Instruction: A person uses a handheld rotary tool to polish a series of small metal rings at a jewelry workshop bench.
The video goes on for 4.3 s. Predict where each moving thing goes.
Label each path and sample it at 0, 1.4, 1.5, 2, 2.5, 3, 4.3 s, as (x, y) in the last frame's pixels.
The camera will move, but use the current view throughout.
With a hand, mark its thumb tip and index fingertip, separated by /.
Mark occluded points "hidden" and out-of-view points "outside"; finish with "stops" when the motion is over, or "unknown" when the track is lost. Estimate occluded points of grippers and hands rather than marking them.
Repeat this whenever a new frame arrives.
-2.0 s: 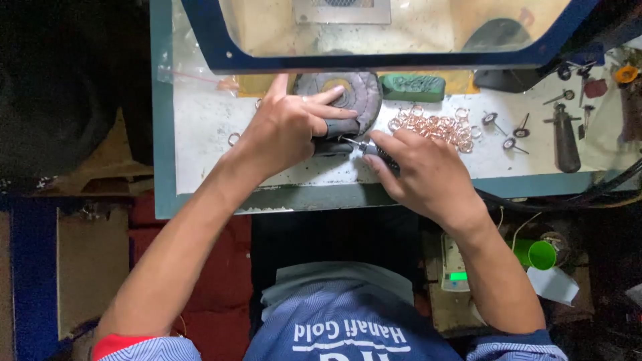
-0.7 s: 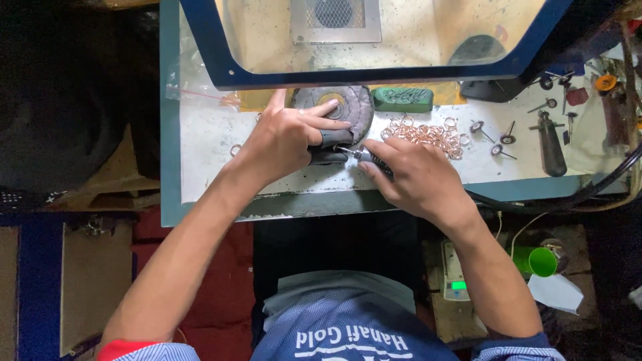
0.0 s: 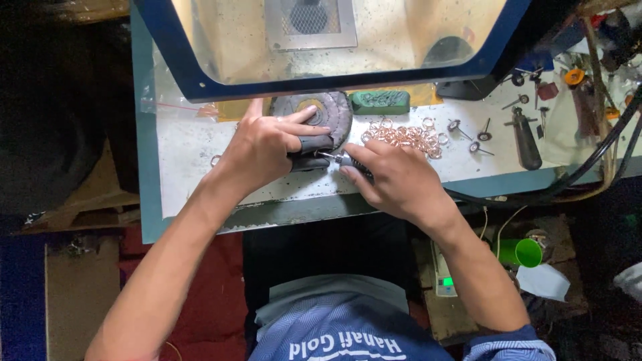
handheld rotary tool: (356, 165) (351, 164) (351, 165) (394, 137) (382, 119) (381, 119) (334, 143)
small rose-gold ring: (317, 153) (317, 153) (317, 154) (305, 157) (258, 158) hidden hidden
left hand: (297, 144)/(311, 155) (294, 142)/(313, 152) (292, 142)/(311, 152) (287, 155)/(297, 161) (245, 158)/(249, 166) (241, 165)/(239, 157) (311, 149)/(312, 160)
right hand: (348, 170)/(344, 150) (347, 171)/(345, 152) (346, 173)/(345, 153) (386, 150)/(392, 121) (381, 137)/(382, 109) (385, 132)/(384, 108) (322, 155)/(333, 141)

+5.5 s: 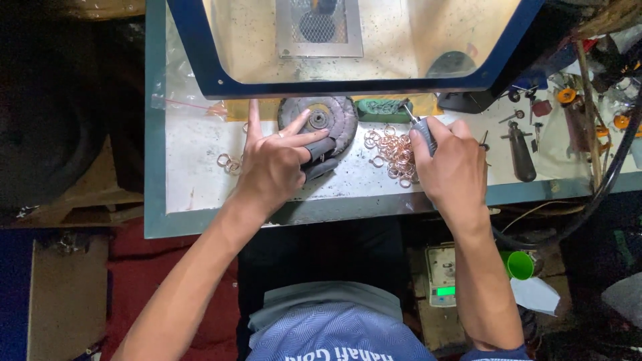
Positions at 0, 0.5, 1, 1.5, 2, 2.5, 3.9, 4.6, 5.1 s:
handheld rotary tool: (424, 134) (372, 179) (355, 171) stops
left hand: (299, 165)/(312, 163) (290, 149)/(312, 158) (298, 149)/(317, 159) stops
right hand: (414, 134)/(428, 122) (359, 187)/(362, 163) (350, 179)/(349, 160) stops

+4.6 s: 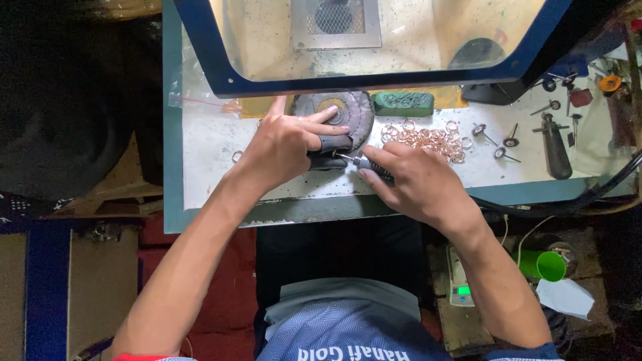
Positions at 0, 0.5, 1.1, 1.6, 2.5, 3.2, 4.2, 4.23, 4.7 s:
handheld rotary tool: (371, 166) (372, 167) (371, 166) (375, 170) (389, 118) (388, 131) (364, 136) (360, 134) (349, 133)
left hand: (312, 143)/(332, 150) (312, 144)/(332, 150) (311, 143)/(331, 149) (311, 145)/(331, 149) (294, 165)/(282, 165) (271, 170)/(255, 161) (318, 184)/(314, 155) (322, 181)/(318, 153) (317, 160)/(322, 151)
right hand: (366, 172)/(360, 152) (365, 172)/(360, 154) (366, 172)/(359, 154) (371, 179)/(368, 156) (392, 136)/(393, 111) (397, 148)/(395, 127) (349, 150)/(362, 129) (346, 150)/(360, 132) (337, 155)/(349, 133)

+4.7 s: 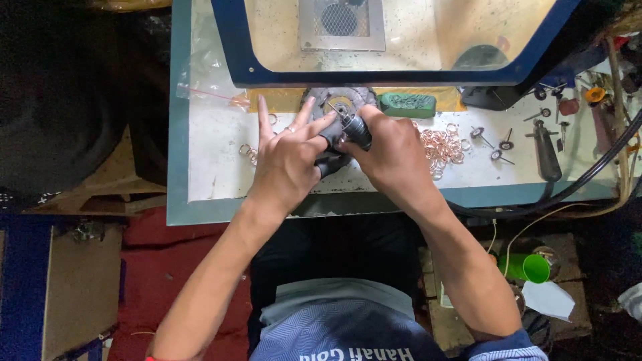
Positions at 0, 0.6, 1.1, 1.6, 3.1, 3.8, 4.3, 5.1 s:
handheld rotary tool: (357, 130) (386, 149) (456, 133) (450, 131) (375, 162) stops
left hand: (325, 155)/(331, 146) (326, 153)/(334, 156) (316, 155)/(334, 153) (310, 155)/(331, 156) (327, 149)/(336, 151) stops
right hand: (345, 151)/(358, 130) (361, 162)/(385, 143) (448, 133)/(462, 127) (443, 129)/(450, 119) (373, 167)/(370, 151) (373, 168)/(365, 148) stops

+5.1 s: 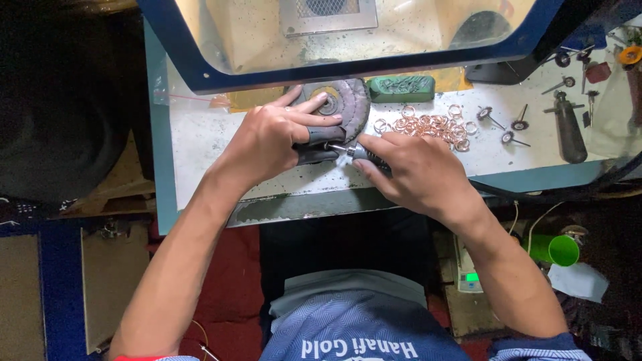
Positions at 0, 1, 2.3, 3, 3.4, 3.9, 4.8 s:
handheld rotary tool: (367, 154) (366, 156) (366, 158) (367, 158) (396, 157) (418, 133) (378, 128)
left hand: (320, 145)/(327, 142) (326, 147)/(329, 140) (322, 147)/(326, 142) (320, 148)/(326, 143) (310, 140)/(326, 142) (281, 160)/(282, 161) (279, 195)/(266, 153)
right hand: (363, 161)/(357, 139) (362, 167)/(360, 142) (363, 163)/(355, 144) (363, 165)/(360, 143) (385, 169)/(388, 142) (405, 143)/(409, 102) (356, 140)/(364, 97)

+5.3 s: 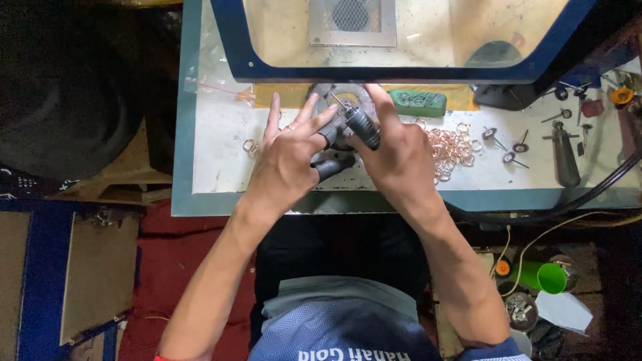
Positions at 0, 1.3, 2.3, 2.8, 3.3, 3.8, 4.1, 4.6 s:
handheld rotary tool: (362, 126) (449, 125) (426, 146) (381, 164) stops
left hand: (304, 160)/(313, 168) (311, 150)/(328, 173) (314, 149)/(320, 168) (308, 146)/(314, 167) (306, 143)/(321, 164) (308, 144)/(313, 167) (306, 146)/(313, 167) (304, 144)/(302, 164)
right hand: (349, 138)/(369, 86) (438, 123)/(451, 108) (412, 147)/(420, 121) (368, 172)/(386, 161) (368, 169)/(379, 152) (370, 170)/(373, 148) stops

